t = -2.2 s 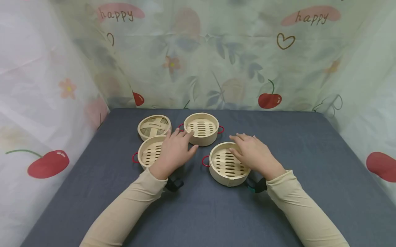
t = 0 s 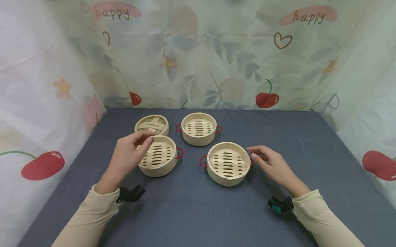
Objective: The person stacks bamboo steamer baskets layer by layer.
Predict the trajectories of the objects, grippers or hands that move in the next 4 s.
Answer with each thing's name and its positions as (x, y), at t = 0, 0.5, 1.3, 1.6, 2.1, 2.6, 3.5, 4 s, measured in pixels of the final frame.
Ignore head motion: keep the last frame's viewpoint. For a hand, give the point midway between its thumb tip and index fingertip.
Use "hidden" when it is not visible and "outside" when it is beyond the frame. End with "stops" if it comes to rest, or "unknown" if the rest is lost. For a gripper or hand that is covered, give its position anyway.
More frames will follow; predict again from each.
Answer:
left hand: (157, 136) (145, 137) (141, 139) (140, 141) (138, 143) (139, 147) (142, 152) (144, 156)
right hand: (247, 151) (246, 155) (246, 158) (246, 160) (245, 161) (243, 162) stops

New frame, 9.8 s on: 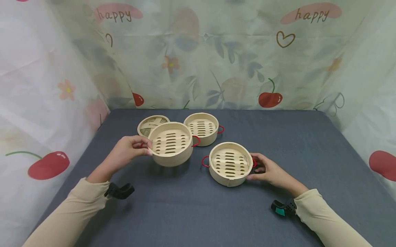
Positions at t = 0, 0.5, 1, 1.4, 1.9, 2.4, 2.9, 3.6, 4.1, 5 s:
bamboo steamer basket with red handles: (170, 143) (176, 143) (182, 141) (187, 141) (194, 140) (202, 139) (210, 141) (220, 145) (226, 149) (231, 153)
left hand: (155, 149) (160, 148) (165, 146) (170, 146) (177, 145) (185, 144) (192, 146) (202, 150) (208, 153) (213, 157)

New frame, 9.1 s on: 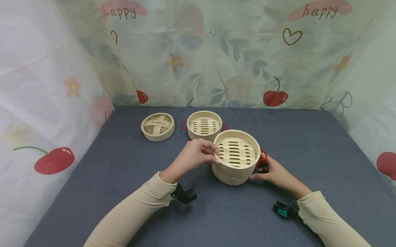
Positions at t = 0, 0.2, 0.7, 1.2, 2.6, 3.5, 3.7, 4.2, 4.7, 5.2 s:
left hand: (218, 158) (218, 158) (218, 158) (219, 158) (199, 131) (187, 117) (188, 118) (190, 122) (190, 124) (192, 126)

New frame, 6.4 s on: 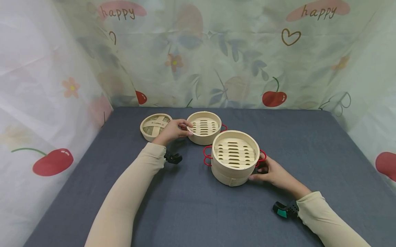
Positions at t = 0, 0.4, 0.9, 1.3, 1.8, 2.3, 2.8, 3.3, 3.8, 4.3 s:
bamboo steamer basket with red handles: (204, 128) (203, 128) (204, 128) (203, 126) (202, 124) (201, 121) (203, 120) (205, 116) (208, 116) (214, 120)
left hand: (193, 131) (192, 131) (192, 132) (191, 131) (190, 128) (188, 126) (189, 126) (189, 122) (190, 122) (196, 125)

